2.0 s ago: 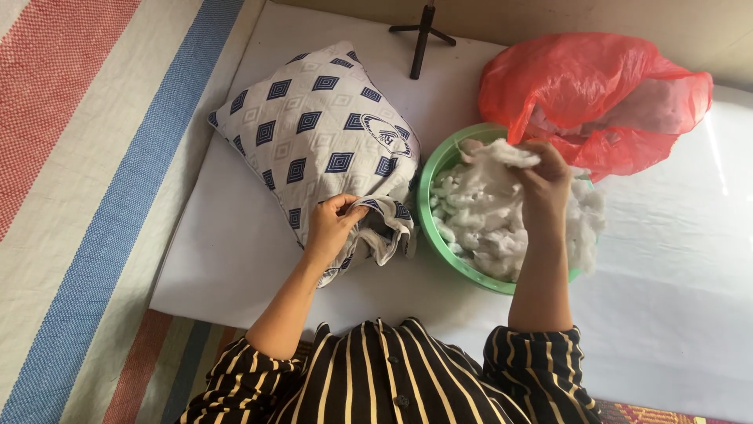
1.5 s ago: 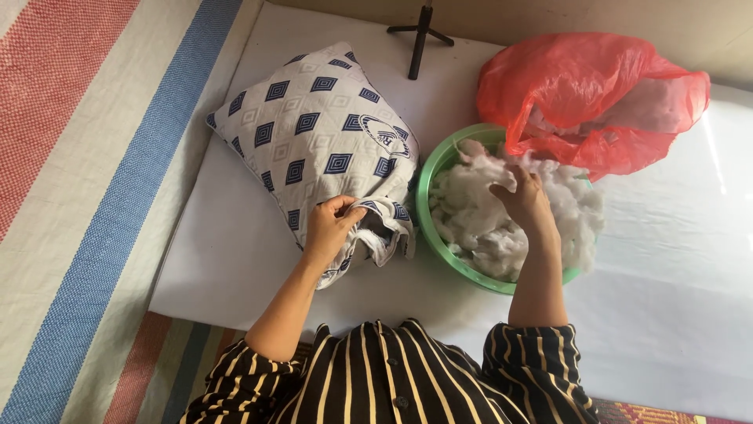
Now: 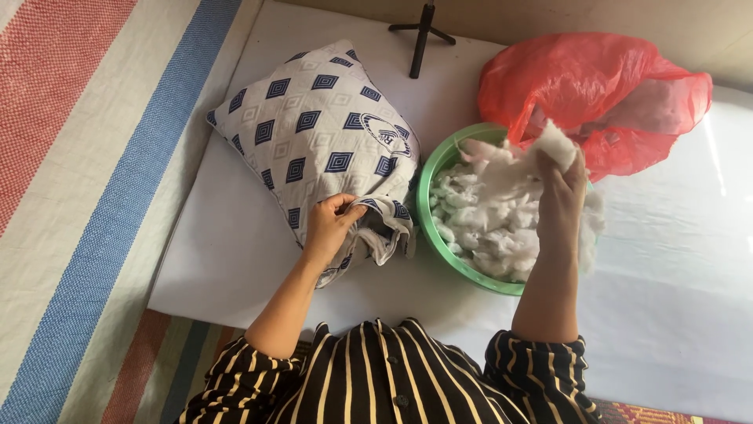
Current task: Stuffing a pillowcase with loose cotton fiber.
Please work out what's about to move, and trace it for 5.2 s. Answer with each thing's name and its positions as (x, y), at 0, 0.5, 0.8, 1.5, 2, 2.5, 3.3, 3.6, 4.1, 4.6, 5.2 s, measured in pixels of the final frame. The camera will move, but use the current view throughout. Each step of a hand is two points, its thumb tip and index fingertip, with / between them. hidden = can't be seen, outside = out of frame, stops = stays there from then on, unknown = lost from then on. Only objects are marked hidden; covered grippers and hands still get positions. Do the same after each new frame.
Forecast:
white pillowcase with navy diamonds: (320, 146) (320, 146) (320, 148) (319, 142) (322, 140) (322, 145) (332, 158) (331, 164) (331, 169) (338, 152) (340, 138)
handful of white cotton: hidden hidden hidden (533, 159) (381, 213) hidden hidden hidden hidden hidden hidden
left hand: (365, 208)/(363, 206) (364, 209)/(364, 207) (364, 210)/(364, 208) (363, 198)/(361, 197) (365, 194)/(366, 193) (377, 216)/(375, 205) (380, 248)/(381, 229) (338, 232)/(311, 201) (328, 211)/(311, 179) (317, 187)/(303, 155) (372, 214)/(369, 207)
right hand: (548, 151)/(550, 137) (519, 171)/(535, 151) (488, 182)/(521, 145) (545, 149)/(547, 136) (372, 226)/(382, 200) (370, 222)/(367, 217) (380, 206)/(379, 203) (399, 238)/(399, 234) (421, 249)/(423, 242) (382, 207)/(390, 203) (379, 217)/(392, 211)

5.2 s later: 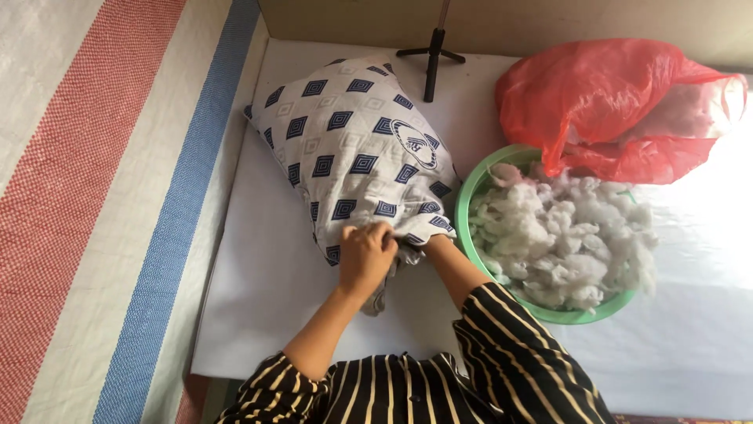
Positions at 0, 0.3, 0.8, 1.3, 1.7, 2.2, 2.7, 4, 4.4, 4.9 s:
left hand: (392, 238)/(389, 231) (383, 211)/(380, 207) (413, 235)/(407, 222) (383, 191)/(389, 190) (386, 195)/(390, 194) (414, 241)/(414, 224) (394, 237)/(395, 235) (383, 211)/(394, 213) stops
right hand: (396, 233)/(408, 225) (418, 242)/(421, 230) (416, 236)/(412, 230) (445, 225)/(427, 212) (429, 246)/(428, 237) (398, 227)/(398, 221) (399, 234)/(397, 229) (506, 194)/(511, 185) (551, 177)/(577, 145) (629, 160)/(650, 126)

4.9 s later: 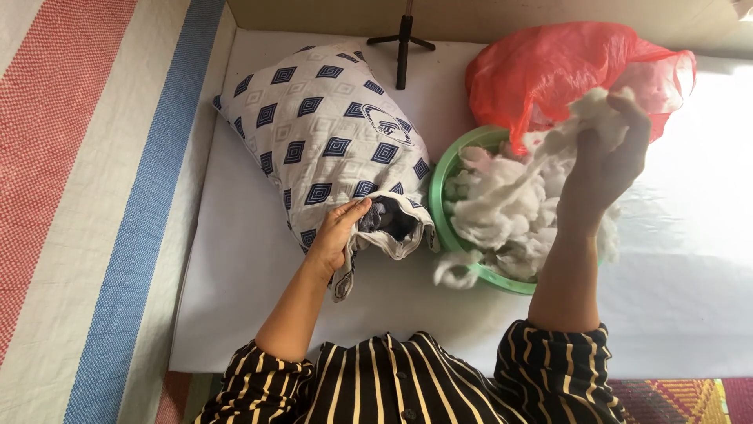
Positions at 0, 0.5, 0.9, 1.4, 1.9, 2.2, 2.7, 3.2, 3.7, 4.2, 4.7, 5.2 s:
handful of white cotton: hidden hidden hidden (492, 188) (521, 152) (411, 210) hidden hidden hidden hidden hidden hidden
thin wisp of cotton: (456, 271) (416, 287) (416, 287) (416, 287) (416, 287) (416, 287) (416, 287) (416, 287) (416, 287) (416, 287) (418, 288) (406, 255)
left hand: (366, 202)/(374, 203) (366, 202)/(375, 202) (363, 202)/(371, 203) (363, 204)/(371, 203) (363, 199)/(373, 200) (367, 199)/(378, 199) (398, 224)/(395, 217) (419, 242)/(415, 226) (413, 241)/(411, 230) (384, 197)/(385, 202) (365, 185)/(371, 184) (366, 187)/(370, 184)
right hand: (592, 135)/(609, 101) (574, 147)/(577, 110) (508, 173)/(507, 150) (491, 205)/(493, 182) (531, 168)/(538, 141) (428, 225)/(431, 191) (380, 229)/(379, 219) (374, 220)/(371, 210) (378, 222)/(373, 213) (401, 226)/(383, 221) (412, 290)/(412, 269) (407, 268)/(402, 262)

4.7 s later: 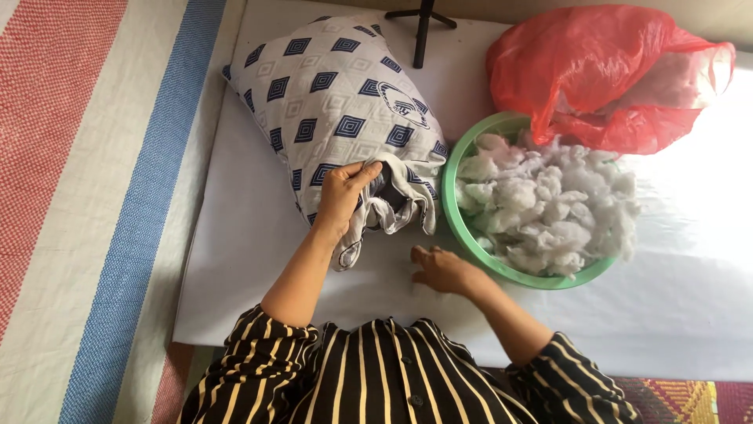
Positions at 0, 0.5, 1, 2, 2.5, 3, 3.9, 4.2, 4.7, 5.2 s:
pile of loose white cotton fiber: (546, 205) (546, 205) (546, 205) (542, 200) (547, 207) (542, 204) (541, 184) stops
thin wisp of cotton: (420, 276) (412, 241) hidden hidden hidden hidden hidden hidden hidden hidden
handful of white cotton: hidden hidden hidden hidden (496, 173) (509, 163) (392, 190) hidden hidden hidden
left hand: (378, 167)/(383, 167) (378, 169)/(382, 167) (404, 199)/(397, 200) (372, 172)/(377, 172) (373, 175)/(377, 175) (375, 174)/(380, 174) (375, 173)/(380, 172) (388, 192)/(390, 195) (388, 202)/(393, 203) (379, 193)/(384, 193)
right hand: (414, 278)/(416, 257) (411, 255)/(407, 249) (376, 205)/(370, 203) (464, 174)/(481, 139) (487, 185)/(493, 175) (515, 162)/(528, 155) (397, 195)/(399, 186) (385, 205)/(381, 201) (387, 204)/(374, 200) (395, 218)/(373, 215)

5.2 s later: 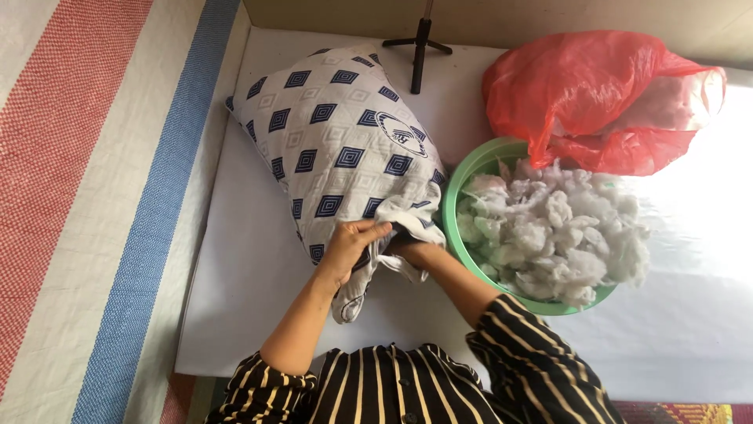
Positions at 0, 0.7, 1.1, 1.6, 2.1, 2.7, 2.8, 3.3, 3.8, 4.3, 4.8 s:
small cotton tuft: hidden (450, 161) (445, 169) (438, 182) (430, 197) hidden hidden hidden hidden hidden hidden
handful of white cotton: hidden hidden hidden hidden hidden hidden hidden hidden hidden (493, 176) (512, 162)
left hand: (388, 230)/(392, 229) (373, 225)/(380, 225) (370, 228)/(377, 229) (368, 229)/(375, 230) (372, 214)/(379, 214) (385, 227)/(390, 228) (385, 227)/(390, 228) (378, 214)/(382, 212) stops
right hand: (403, 248)/(381, 246) (455, 154)/(448, 151) (447, 172)/(446, 168) (439, 157)/(439, 153) (441, 197)/(435, 193) (378, 241)/(373, 240) (379, 240)/(372, 238) (400, 240)/(382, 236) (479, 208)/(485, 163) (500, 183)/(508, 163) (536, 163)/(542, 148)

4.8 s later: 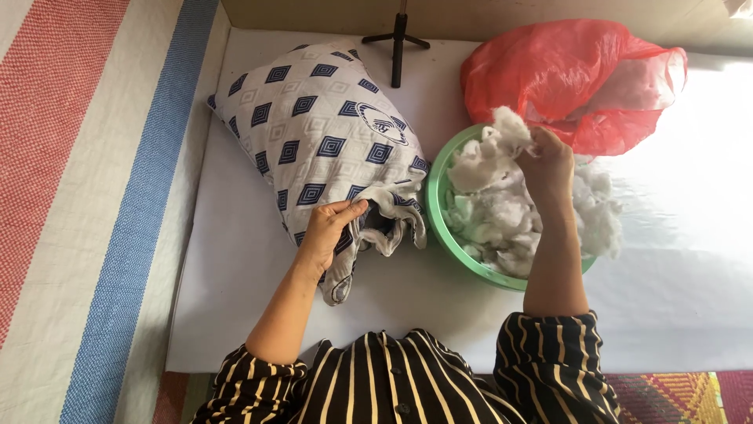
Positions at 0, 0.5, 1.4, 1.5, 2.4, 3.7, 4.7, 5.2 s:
pile of loose white cotton fiber: (529, 216) (529, 216) (529, 216) (529, 216) (529, 216) (503, 214) (519, 212) (519, 213)
handful of white cotton: (491, 150) (421, 203) hidden hidden hidden hidden hidden hidden
left hand: (363, 206)/(369, 206) (362, 201)/(366, 201) (381, 222)/(377, 229) (385, 226)/(384, 230) (365, 212)/(367, 213) (356, 210)/(362, 211) stops
right hand: (514, 150)/(519, 135) (446, 190)/(440, 175) (354, 231)/(348, 225) (351, 229)/(344, 222) (363, 224)/(355, 215) (470, 204)/(500, 180) (472, 208)/(483, 174) (492, 186)/(499, 172)

